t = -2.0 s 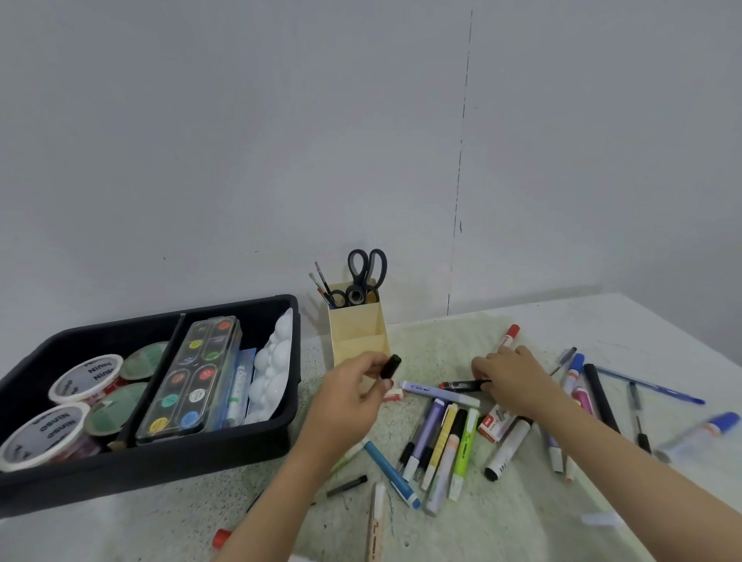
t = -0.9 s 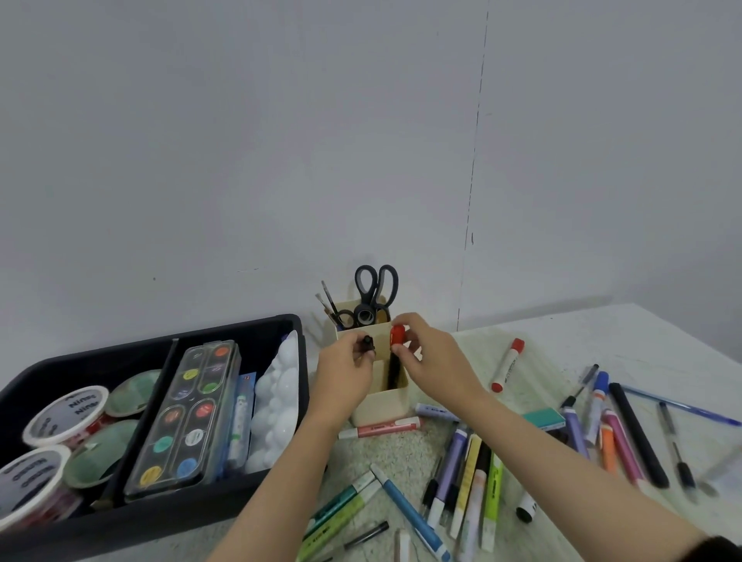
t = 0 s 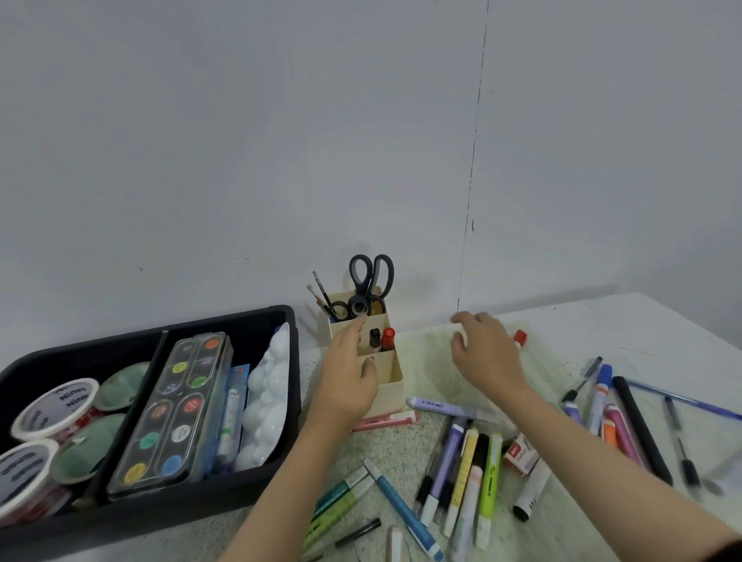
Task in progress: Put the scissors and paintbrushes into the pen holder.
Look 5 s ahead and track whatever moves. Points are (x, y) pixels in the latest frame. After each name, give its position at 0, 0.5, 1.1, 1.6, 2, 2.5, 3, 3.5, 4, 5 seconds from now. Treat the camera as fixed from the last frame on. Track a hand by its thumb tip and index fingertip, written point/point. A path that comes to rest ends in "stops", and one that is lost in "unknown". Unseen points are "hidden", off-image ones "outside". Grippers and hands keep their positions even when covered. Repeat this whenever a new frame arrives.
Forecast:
red-capped white marker: (518, 341) (509, 359) (518, 422) (587, 494) (566, 475) (492, 408) (365, 318) (367, 340) stops
black-capped white marker: (471, 496) (471, 496) (471, 496) (476, 496) (478, 502) (384, 395) (311, 305) (345, 331) (357, 338) (354, 347)
left hand: (367, 356)/(364, 313) (381, 473)/(409, 479) (410, 511)/(430, 510) (498, 524)/(476, 503) (499, 514)/(474, 515) (394, 427)/(396, 403) (323, 304)/(326, 318) (350, 340)/(354, 337) (365, 344)/(375, 327) outside
right hand: (457, 327)/(453, 312) (499, 351)/(511, 337) (511, 416)/(512, 375) (570, 455)/(575, 424) (565, 437)/(575, 411) (498, 369)/(509, 348) (366, 316)/(357, 298) (373, 340)/(358, 330) (373, 348)/(371, 310) (465, 480)/(445, 484)

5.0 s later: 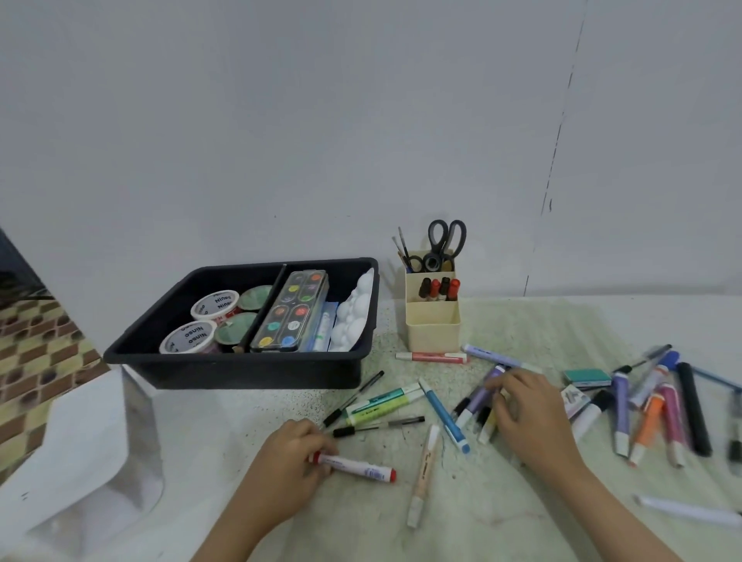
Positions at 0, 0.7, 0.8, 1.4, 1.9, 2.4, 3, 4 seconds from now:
red-capped white marker: (350, 466) (418, 399) (418, 398) (395, 303) (397, 249) (418, 264) (436, 267) (438, 275)
black-capped white marker: (589, 415) (589, 415) (585, 430) (593, 436) (543, 319) (466, 228) (445, 270) hidden
left hand: (333, 466)/(343, 454) (401, 412)/(403, 395) (411, 406)/(409, 389) (394, 297)/(397, 278) (389, 241)/(394, 229) (421, 262)/(426, 253) (438, 261)/(449, 253) (515, 304)/(527, 289)
right hand: (500, 398)/(483, 396) (593, 441)/(580, 423) (591, 433)/(580, 417) (591, 399)/(599, 380) (547, 293)/(551, 281) (478, 218)/(484, 203) (453, 265)/(443, 263) (666, 379)/(657, 376)

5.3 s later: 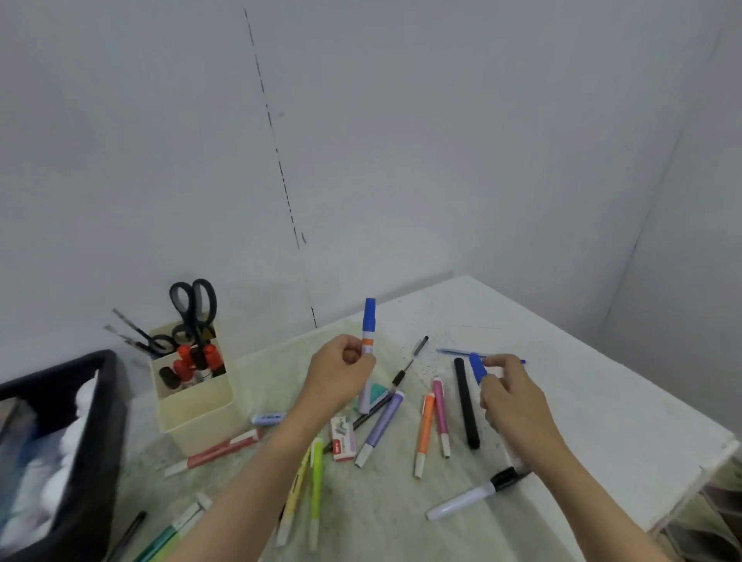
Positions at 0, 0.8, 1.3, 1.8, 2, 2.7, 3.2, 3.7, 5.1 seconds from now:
blue-capped white marker: (368, 351) (126, 341) (157, 368) (154, 360) (158, 361) (160, 373) stops
blue-capped white marker: (489, 396) (197, 318) (165, 345) (180, 356) (180, 350) stops
all-black marker: (466, 403) (466, 403) (466, 403) (466, 403) (466, 403) (466, 403) (476, 404) (503, 407) (129, 304)
slim white marker with black cap: (478, 494) (478, 494) (478, 494) (478, 494) (478, 494) (478, 494) (474, 502) (432, 464) (71, 335)
left hand: (368, 350)/(370, 352) (131, 342)/(112, 290) (162, 382)/(161, 362) (157, 366)/(147, 358) (153, 365)/(164, 343) (228, 393)/(239, 376) (441, 485)/(450, 466) (420, 465)/(420, 464) (101, 326)/(75, 275)
right hand: (486, 372)/(477, 360) (207, 286)/(206, 253) (160, 342)/(143, 331) (173, 350)/(163, 336) (176, 357)/(175, 323) (409, 385)/(411, 365) (470, 400)/(484, 370) (497, 392)/(514, 345) (162, 282)/(160, 256)

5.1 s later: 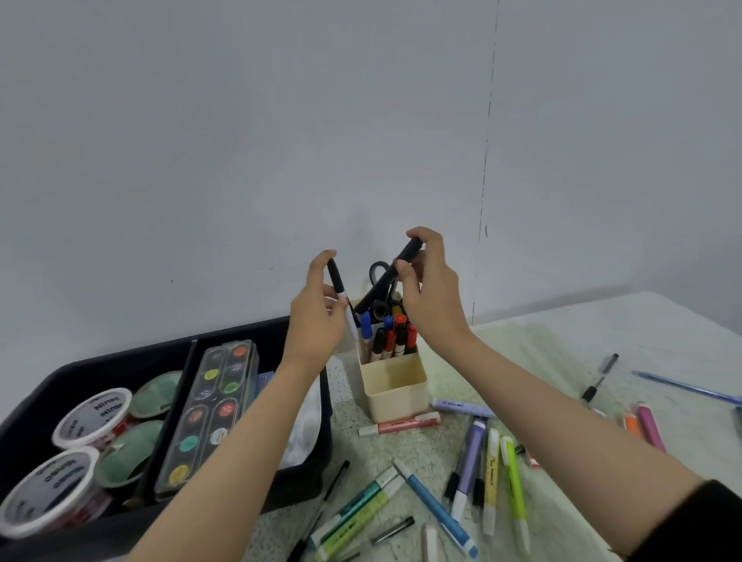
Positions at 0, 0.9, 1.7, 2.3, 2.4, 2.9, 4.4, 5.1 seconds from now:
all-black marker: (388, 276) (375, 322) (378, 332) hidden hidden hidden hidden hidden
slim white marker with black cap: (342, 295) (359, 306) (368, 331) hidden hidden hidden hidden hidden
black ballpoint pen: (454, 477) (454, 477) (454, 477) (454, 477) (454, 477) (438, 458) outside outside
black ballpoint pen: (373, 541) (373, 541) (373, 541) (373, 541) (373, 541) (373, 541) (392, 529) outside
black ballpoint pen: (319, 510) (319, 510) (319, 510) (319, 510) (319, 510) (319, 510) (319, 510) outside
left hand: (343, 292)/(334, 245) (362, 308)/(367, 268) (355, 331)/(372, 327) (348, 360)/(364, 341) (362, 386)/(379, 367) (404, 474)/(417, 452) (346, 541)/(365, 524) outside
right hand: (405, 259)/(406, 235) (383, 306)/(366, 285) (398, 342)/(382, 310) (442, 397)/(449, 409) (448, 421)/(465, 442) (433, 443)/(445, 470) (400, 520)/(390, 506) (317, 502)/(317, 524)

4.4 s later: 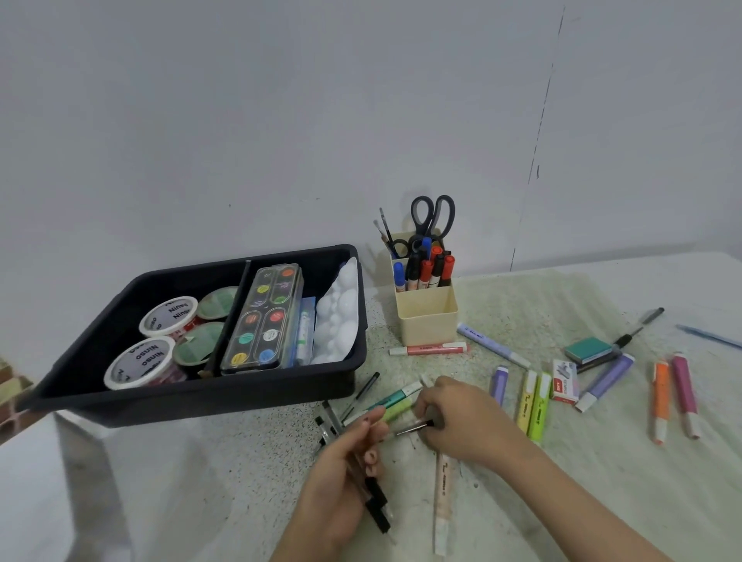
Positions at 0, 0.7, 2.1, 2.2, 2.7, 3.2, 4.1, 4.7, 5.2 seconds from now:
black ballpoint pen: (354, 481) (310, 510) (339, 501) (342, 500) (367, 483) (378, 466) (440, 291) (440, 274) (442, 291)
black ballpoint pen: (412, 429) (314, 498) (343, 496) (347, 495) (376, 481) (389, 467) (444, 289) (445, 273) (446, 290)
black ballpoint pen: (357, 397) (335, 458) (372, 471) (376, 473) (404, 475) (408, 469) (458, 290) (454, 277) (451, 294)
left hand: (372, 424)/(389, 416) (332, 456)/(364, 447) (378, 463)/(406, 466) (387, 462)/(412, 462) (413, 460)/(444, 456) (424, 454)/(450, 442) (416, 321)/(418, 292) (410, 287)/(422, 264) (453, 308)/(451, 282)
right hand: (420, 418)/(412, 408) (350, 391)/(349, 407) (369, 418)/(353, 374) (373, 421)/(356, 384) (388, 417)/(368, 387) (405, 410)/(386, 399) (461, 254)/(449, 243) (464, 245)/(458, 241) (448, 260)/(450, 275)

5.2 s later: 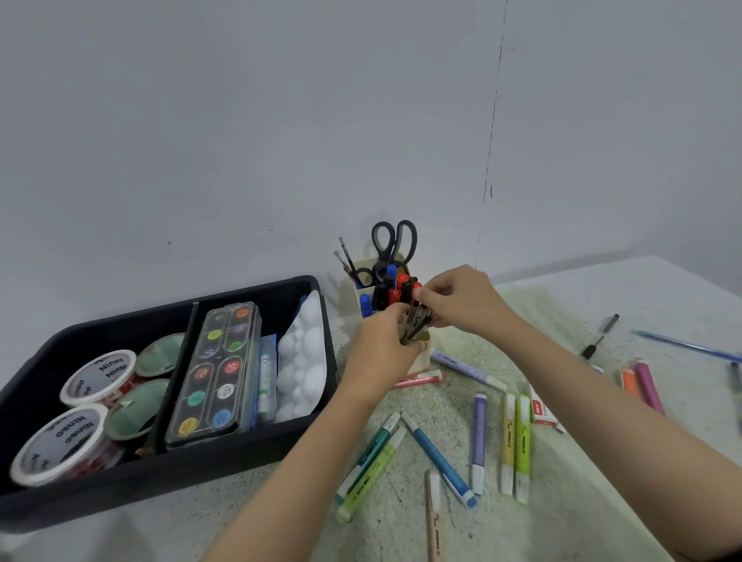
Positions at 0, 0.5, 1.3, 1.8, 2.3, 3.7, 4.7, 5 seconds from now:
black ballpoint pen: (413, 322) (421, 332) (409, 337) (412, 337) (406, 338) stops
black ballpoint pen: (422, 323) (434, 333) stops
black ballpoint pen: hidden outside outside outside outside (547, 415) (504, 403) (507, 412)
blue ballpoint pen: (689, 345) (689, 345) (689, 345) (689, 345) (689, 345) (664, 331) (534, 389) (516, 387)
black ballpoint pen: (599, 337) (599, 337) (599, 337) (599, 337) (599, 337) (599, 337) (555, 344) (511, 405)
left hand: (426, 338)/(421, 310) (412, 341)/(432, 319) (410, 342)/(425, 319) (417, 344)/(419, 313) (542, 398)/(553, 378) (563, 389)/(583, 391) (525, 381)/(538, 368) (524, 380)/(530, 368)
right hand: (416, 289)/(419, 303) (458, 326)/(432, 305) (430, 341)/(415, 324) (434, 340)/(418, 315) (681, 376)/(696, 390) (660, 333)/(652, 329) (555, 352)/(570, 365) (560, 365)/(567, 376)

